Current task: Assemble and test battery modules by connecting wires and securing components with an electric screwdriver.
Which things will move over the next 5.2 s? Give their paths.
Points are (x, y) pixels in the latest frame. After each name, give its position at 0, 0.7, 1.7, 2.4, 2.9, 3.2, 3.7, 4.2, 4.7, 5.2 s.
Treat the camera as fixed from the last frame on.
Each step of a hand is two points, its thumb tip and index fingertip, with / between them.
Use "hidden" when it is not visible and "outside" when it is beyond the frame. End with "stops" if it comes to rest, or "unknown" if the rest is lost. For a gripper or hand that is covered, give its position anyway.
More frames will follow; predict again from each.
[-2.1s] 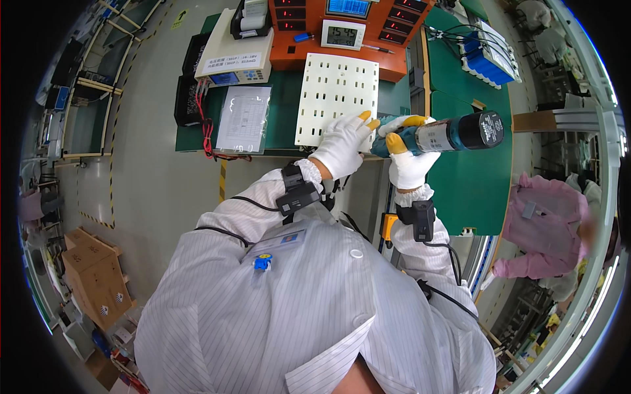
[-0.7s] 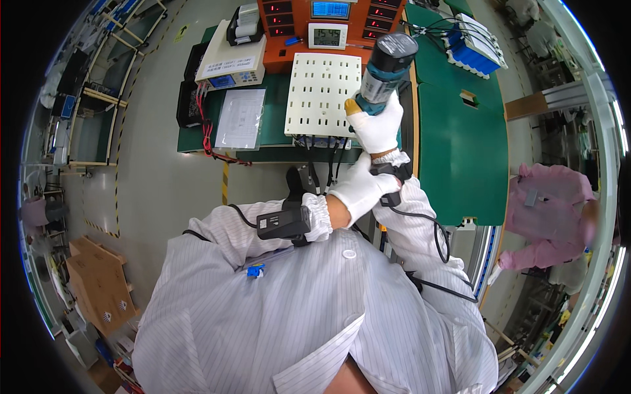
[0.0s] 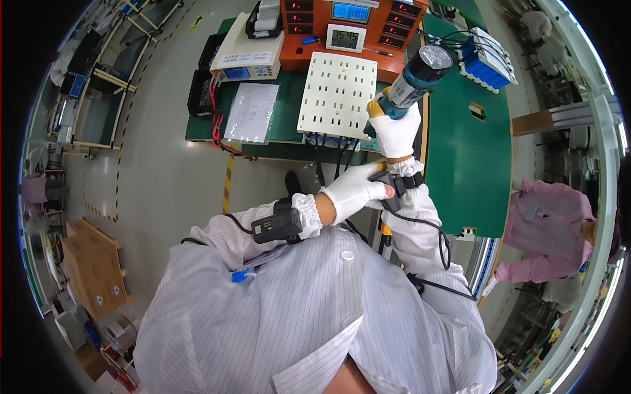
teal cordless electric screwdriver: (404, 91) (417, 101) (372, 58) (395, 102) (370, 88) (342, 87) (336, 99) (358, 123) (359, 136) (383, 133)
small screw: hidden hidden hidden (314, 129) (300, 130) hidden hidden hidden hidden hidden
left hand: (393, 189)/(391, 173) (210, 103)/(209, 98) (234, 90)/(239, 86) (303, 132)/(308, 126) (303, 147)/(309, 135) (295, 145)/(303, 126) (223, 105)/(221, 92) (213, 99)/(215, 96) stops
right hand: (367, 106)/(384, 92) (383, 109)/(393, 95) (376, 53)/(365, 50) (391, 102)/(369, 84) (327, 91)/(338, 78) (297, 98)/(310, 86) (295, 113)/(300, 98) (308, 133)/(317, 116) (322, 128)/(318, 127) (336, 128)/(332, 123)

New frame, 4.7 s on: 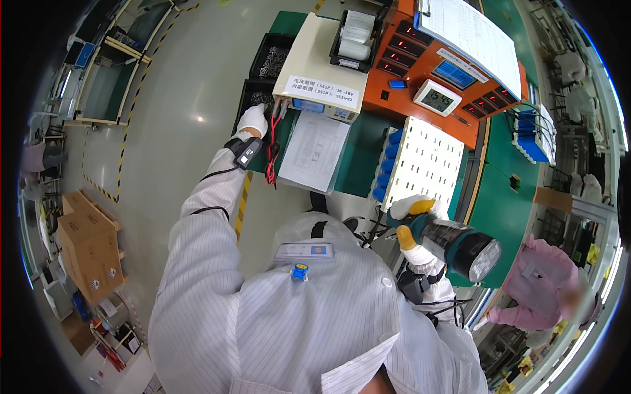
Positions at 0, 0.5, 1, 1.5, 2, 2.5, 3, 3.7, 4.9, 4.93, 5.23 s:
teal cordless electric screwdriver: (442, 237) (464, 247) (520, 224) (550, 221) (553, 225) (545, 198) (520, 171) (514, 163) (519, 159) (518, 157) (527, 170)
left hand: (262, 113)/(263, 109) (258, 111)/(260, 109) (252, 103)/(252, 101) (441, 174)/(443, 172) (457, 181)/(460, 178) (458, 174)/(460, 173) (442, 161)/(451, 151) (258, 104)/(260, 98) (265, 106)/(265, 103) (264, 104)/(262, 103) (259, 87)/(257, 90)
right hand: (409, 217)/(402, 209) (427, 230)/(421, 216) (510, 214)/(503, 196) (548, 235)/(555, 197) (549, 231)/(550, 203) (542, 193)/(542, 174) (496, 157)/(508, 150) (495, 146)/(502, 145) (505, 147)/(509, 144) (505, 146)/(509, 143) (518, 160)/(520, 149)

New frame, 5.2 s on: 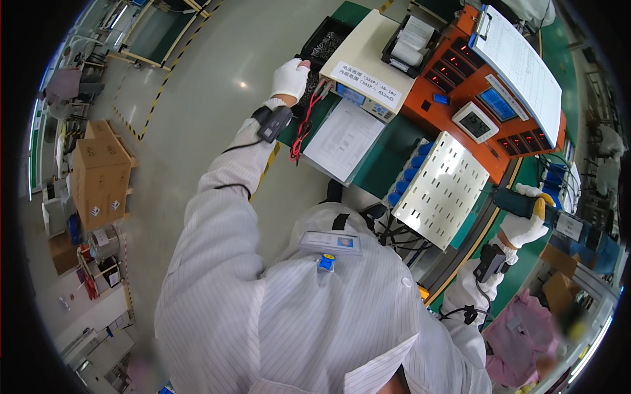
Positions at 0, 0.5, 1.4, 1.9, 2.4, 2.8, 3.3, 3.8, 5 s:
teal cordless electric screwdriver: (543, 214) (542, 232) (521, 184) (504, 156) (500, 158) (495, 153) (500, 148) (537, 221) (558, 272)
small screw: hidden (444, 179) (447, 161) hidden hidden hidden hidden hidden hidden
left hand: (305, 65)/(303, 68) (441, 184)/(434, 175) (429, 175)/(434, 157) (374, 111)/(375, 90) (325, 47)/(331, 42) (330, 48)/(329, 49) (325, 43)/(327, 43) (421, 146)/(423, 147) (487, 188)/(487, 192)
right hand: (537, 202)/(542, 191) (538, 238)/(546, 202) (495, 167)/(506, 156) (472, 138)/(486, 133) (471, 137)/(485, 135) (465, 132)/(476, 130) (471, 132)/(482, 128) (539, 226)/(543, 195) (561, 270)/(557, 248)

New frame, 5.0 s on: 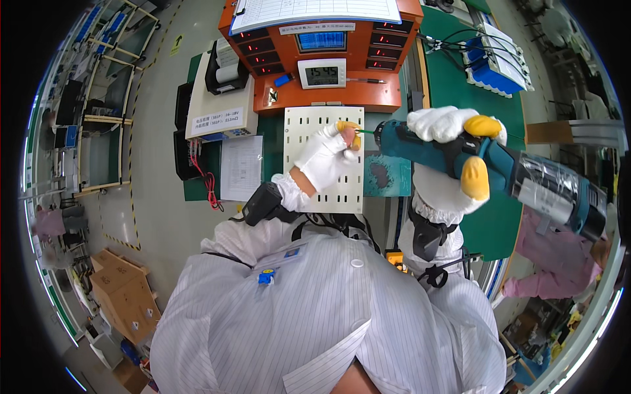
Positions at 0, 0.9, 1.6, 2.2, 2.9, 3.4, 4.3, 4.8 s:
teal cordless electric screwdriver: (488, 164) (408, 63) (410, 68) (403, 65) (316, 45) (304, 49) (276, 54) (318, 53)
left hand: (349, 129)/(357, 131) (316, 100)/(319, 92) (294, 112)/(294, 109) (308, 157)/(281, 126) (316, 180)/(299, 152) (319, 182)/(307, 156) (308, 192)/(305, 171) (309, 190)/(306, 167)
right hand: (491, 158)/(457, 130) (363, 71)/(381, 63) (373, 69)/(390, 62) (360, 74)/(381, 64) (276, 72)/(290, 53) (267, 77)/(279, 64) (249, 79)/(271, 64) (281, 68)/(300, 58)

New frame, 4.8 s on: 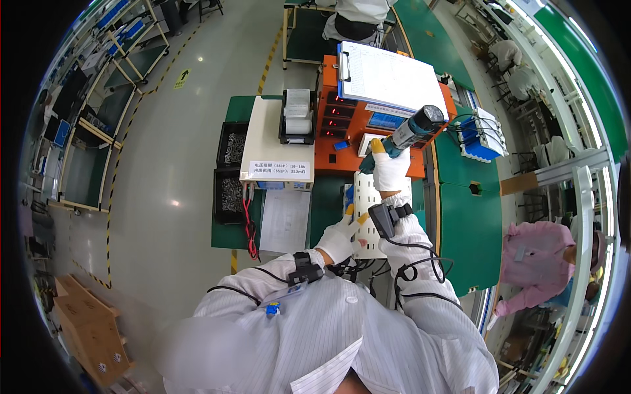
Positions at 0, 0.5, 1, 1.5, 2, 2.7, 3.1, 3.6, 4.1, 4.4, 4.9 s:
teal cordless electric screwdriver: (402, 138) (424, 115) (615, 218) (578, 275) hidden hidden hidden hidden hidden hidden hidden
white strip of label backing paper: (298, 104) (298, 104) (298, 104) (298, 104) (298, 104) (287, 81) (293, 105) (295, 103) (304, 106) stops
left hand: (364, 241)/(358, 222) (361, 241)/(356, 222) (346, 234)/(340, 208) (329, 205)/(317, 180) (278, 108)/(264, 104) (285, 91)/(282, 81) (297, 129)/(299, 124) (298, 116)/(303, 114) (305, 123)/(305, 117) stops
right hand: (372, 142)/(385, 138) (382, 146)/(388, 135) (598, 226)/(604, 232) (577, 282)/(577, 286) (556, 227)/(560, 219) (348, 159)/(349, 143) (315, 125)/(317, 117) (311, 132)/(311, 118) (315, 135)/(317, 127) (318, 134)/(321, 128) (320, 136)/(321, 130)

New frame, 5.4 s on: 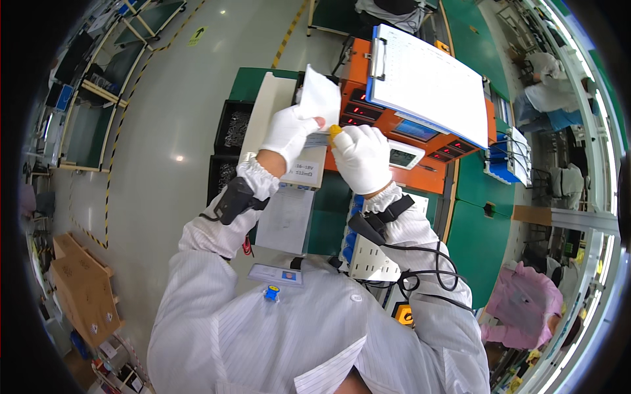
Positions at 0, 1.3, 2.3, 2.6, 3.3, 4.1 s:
white strip of label backing paper: (319, 100) (307, 89) (314, 93) stops
silver printed label sticker: (317, 140) (317, 175) (392, 212) (395, 223) (386, 228) (381, 223)
left hand: (322, 120)/(321, 116) (307, 69)/(306, 67) (367, 201)/(368, 186) (380, 230)/(375, 226) (374, 232)/(365, 229) (373, 229)/(363, 227)
right hand: (339, 143)/(340, 137) (340, 177)/(344, 176) (409, 218)/(412, 212) (408, 221)/(410, 218) (402, 225)/(402, 218) (394, 220)/(395, 212)

